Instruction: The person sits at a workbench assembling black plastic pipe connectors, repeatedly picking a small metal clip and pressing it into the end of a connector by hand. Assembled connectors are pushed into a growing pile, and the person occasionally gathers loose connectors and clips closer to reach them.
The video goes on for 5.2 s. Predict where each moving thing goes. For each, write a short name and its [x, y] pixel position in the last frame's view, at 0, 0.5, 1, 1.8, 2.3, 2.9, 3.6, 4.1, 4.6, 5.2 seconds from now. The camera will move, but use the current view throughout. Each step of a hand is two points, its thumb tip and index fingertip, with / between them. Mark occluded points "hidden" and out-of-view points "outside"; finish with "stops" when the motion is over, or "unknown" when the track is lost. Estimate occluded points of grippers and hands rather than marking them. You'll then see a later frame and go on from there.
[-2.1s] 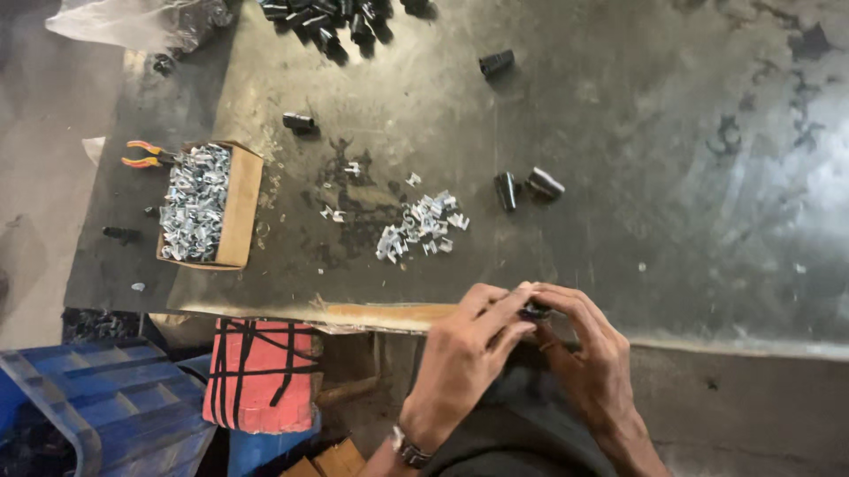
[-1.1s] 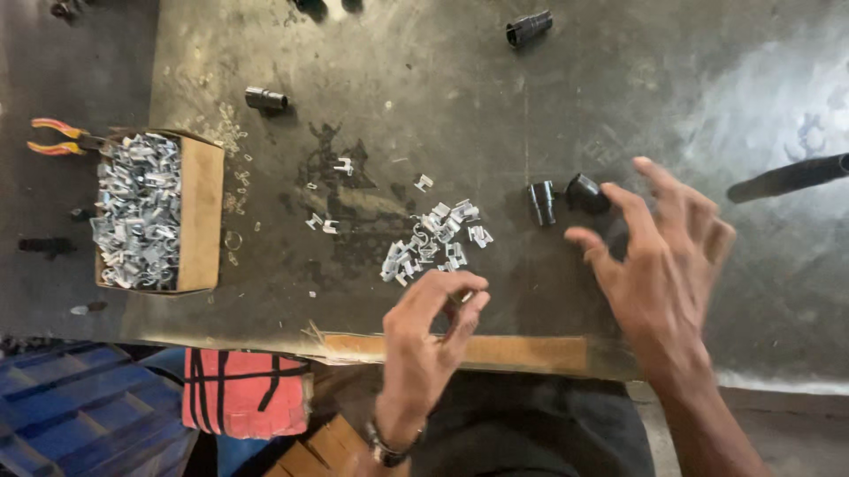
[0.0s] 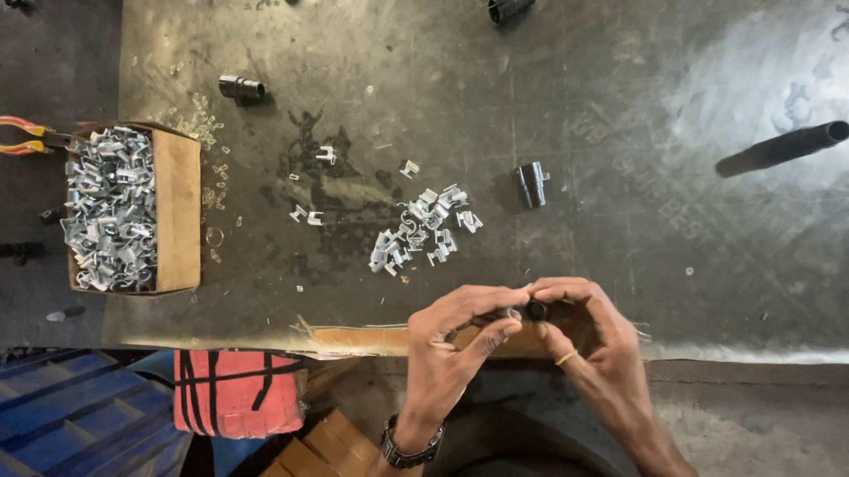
black plastic pipe connector: [540, 310] [544, 326] [537, 335] [576, 307] [784, 209] [759, 215] stops
black plastic pipe connector: [531, 186] [531, 186] [531, 186] [531, 186] [531, 186] [540, 185] [542, 317] [536, 328] [543, 315] [701, 272]
small metal clip: [512, 315] [519, 327] [515, 338] hidden hidden hidden hidden hidden hidden hidden
small metal clip: hidden hidden hidden hidden hidden [453, 279] [495, 328] [518, 335] hidden hidden
left hand: [515, 324]/[515, 295] [516, 338]/[515, 310] [512, 348]/[516, 325] [523, 346]/[498, 277] [450, 279]/[437, 248] [474, 282]/[459, 277] [494, 337]/[501, 309] [514, 343]/[517, 321] [539, 350]/[517, 281] [477, 298]/[467, 281]
right hand: [545, 328]/[545, 299] [538, 340]/[539, 317] [534, 351]/[555, 326] [562, 316]/[578, 288] [754, 217]/[782, 197] [526, 202]/[549, 160] [536, 329]/[539, 296] [529, 343]/[534, 306] [537, 327]/[549, 296] [596, 289]/[639, 263]

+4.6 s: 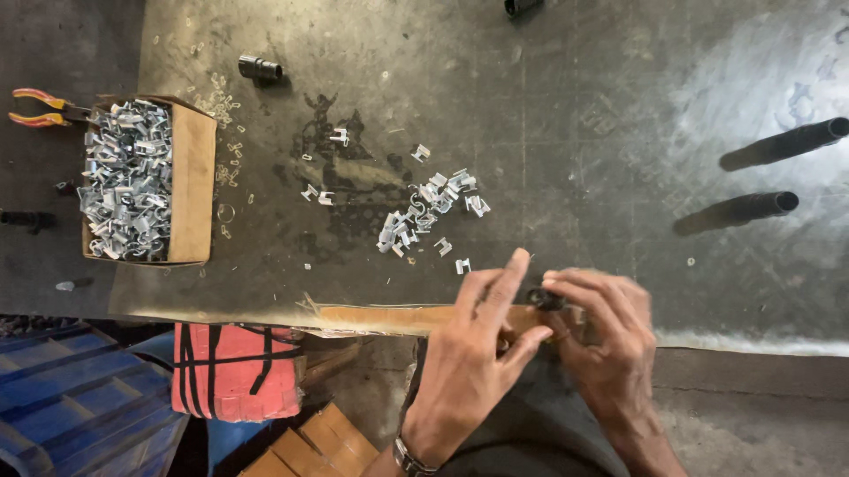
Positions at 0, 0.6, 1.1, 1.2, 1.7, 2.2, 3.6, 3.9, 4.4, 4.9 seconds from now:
black plastic pipe connector: [547, 299] [703, 260] stops
black plastic pipe connector: [523, 5] [523, 5] [521, 9] [518, 71] [518, 285] [506, 300] [515, 290] [534, 280] [571, 288] [575, 292]
small metal clip: [463, 266] [472, 274] [471, 285] [461, 284] [478, 295] [493, 310] hidden hidden hidden hidden
left hand: [541, 332]/[522, 262] [482, 281]/[473, 264] [472, 291]/[463, 285] [464, 287]/[454, 280] [480, 308]/[473, 282] [495, 321]/[488, 301] [514, 310]/[498, 261] [533, 295]/[525, 266] [550, 280]/[544, 265] [550, 302]/[564, 267]
right hand: [540, 312]/[553, 282] [600, 274]/[643, 248] [546, 10]/outside [531, 82]/[529, 51] [527, 306]/[517, 267] [508, 314]/[505, 279] [515, 305]/[521, 271] [538, 308]/[557, 256] [594, 307]/[623, 271] [566, 301]/[583, 273]

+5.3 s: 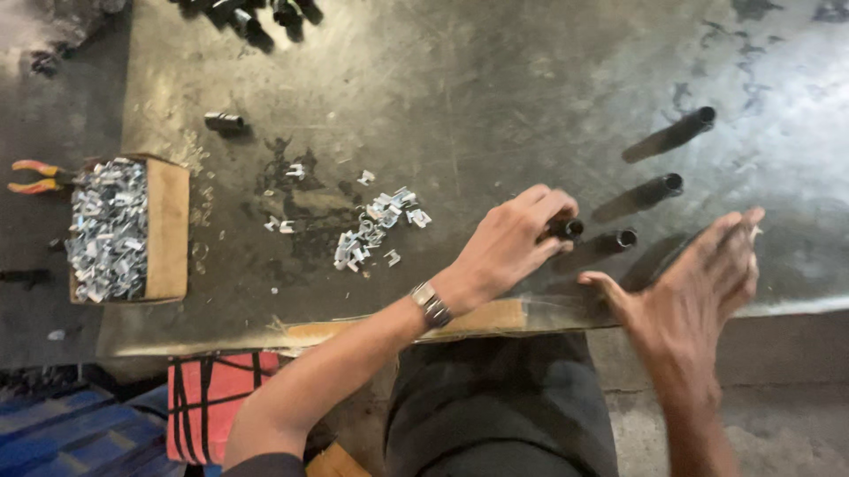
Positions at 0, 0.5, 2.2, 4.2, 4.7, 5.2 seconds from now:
black plastic pipe connector: [658, 191] [672, 163] hidden hidden hidden hidden
black plastic pipe connector: [614, 242] [668, 179] hidden hidden hidden hidden
black plastic pipe connector: [564, 229] [626, 167] hidden hidden hidden hidden
pile of black pipe connectors: [249, 16] [249, 16] [249, 16] hidden hidden outside
left hand: [567, 244]/[567, 213] [576, 202]/[587, 135] unknown
right hand: [583, 275]/[732, 211] [606, 195]/[776, 122] outside unknown

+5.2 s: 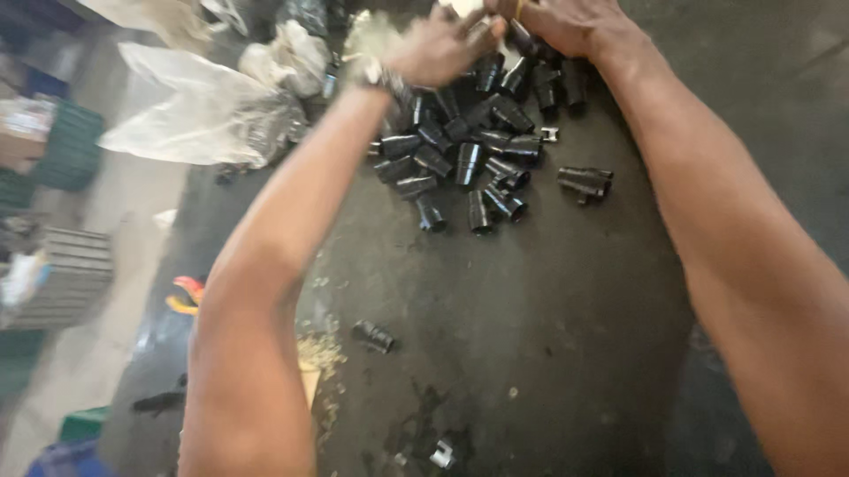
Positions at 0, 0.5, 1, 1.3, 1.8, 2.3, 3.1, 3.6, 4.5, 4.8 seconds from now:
pile of black pipe connectors: [478, 133] [519, 239] [555, 298] [579, 344] [609, 370] [591, 424] stops
left hand: [498, 25]/outside [463, 157]/[461, 134] [539, 281]/[532, 216] [447, 242]/[422, 187] [552, 399]/[529, 306] outside outside outside outside outside
right hand: [496, 16]/[501, 15] [584, 161]/[531, 120] [563, 224]/[525, 178] [761, 306]/[679, 204] outside outside outside outside outside outside

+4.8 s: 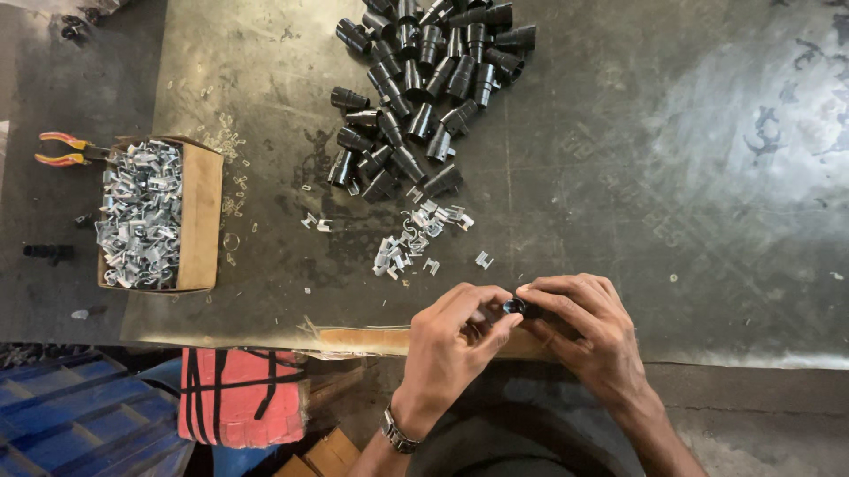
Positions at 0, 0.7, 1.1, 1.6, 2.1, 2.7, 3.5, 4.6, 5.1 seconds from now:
black plastic pipe connector: [520, 307] [780, 189] [759, 190] stops
black plastic pipe connector: [443, 182] [443, 182] [437, 180] [525, 270] [517, 311] [510, 312] [509, 311] [503, 312] [516, 310]
small metal clip: [431, 266] [431, 266] [442, 277] [457, 290] [448, 306] [495, 311] [464, 299] hidden hidden
left hand: [518, 318]/[507, 297] [425, 289]/[410, 263] [450, 294]/[440, 285] [455, 305]/[449, 294] [458, 310]/[448, 298] [494, 317]/[486, 308] [480, 316]/[479, 277] [510, 324]/[499, 298] [518, 334]/[495, 274]
right hand: [530, 325]/[527, 292] [749, 212]/[747, 194] [472, 229]/[438, 195] [522, 294]/[523, 252] [520, 330]/[517, 294] [519, 331]/[514, 295] [513, 330]/[514, 294] [521, 327]/[519, 296] [523, 327]/[522, 293]

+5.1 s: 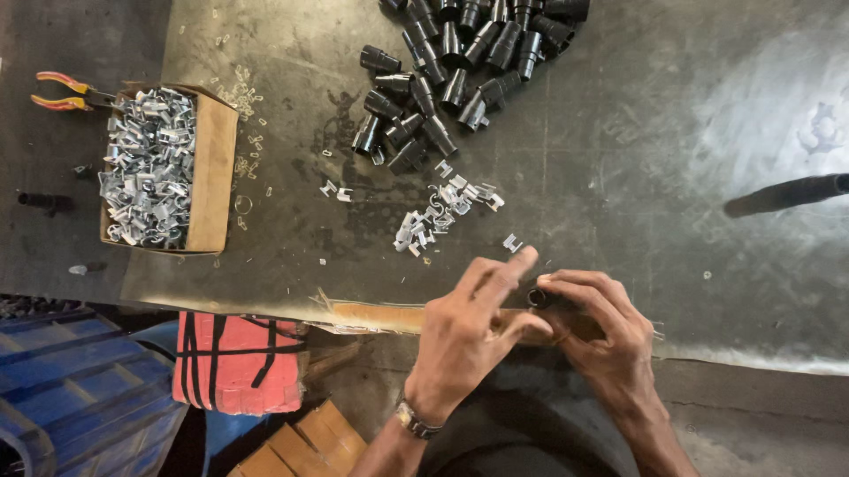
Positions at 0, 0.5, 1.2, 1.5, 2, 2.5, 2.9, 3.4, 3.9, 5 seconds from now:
black plastic pipe connector: [543, 297] [719, 235] stops
black plastic pipe connector: [474, 111] [474, 111] [511, 181] [560, 235] [554, 300] [543, 312] [539, 307] [708, 275] hidden [714, 262]
black plastic pipe connector: [500, 87] [500, 87] [521, 128] [529, 147] [529, 147] [529, 147] [529, 147] [529, 147] [529, 147] [528, 315]
small metal clip: hidden hidden [440, 282] [428, 285] [505, 304] [525, 318] hidden hidden hidden hidden
small metal clip: hidden hidden [445, 286] [445, 286] [445, 286] [445, 286] [445, 286] [445, 286] [442, 289] [512, 322]
left hand: [545, 322]/[528, 258] [426, 248]/[405, 219] [444, 287]/[428, 277] [433, 283]/[429, 278] [504, 320]/[502, 293] [523, 333]/[519, 307] [533, 330]/[525, 301] [433, 291]/[420, 265] [450, 295]/[430, 290] [520, 334]/[506, 312]
right hand: [544, 314]/[547, 280] [711, 257]/[769, 226] [526, 198]/[508, 167] [539, 257]/[563, 212] [542, 318]/[552, 278] [536, 325]/[543, 291] [540, 320]/[545, 285] [682, 291]/[728, 279] [616, 251]/[653, 230] [529, 324]/[534, 295]

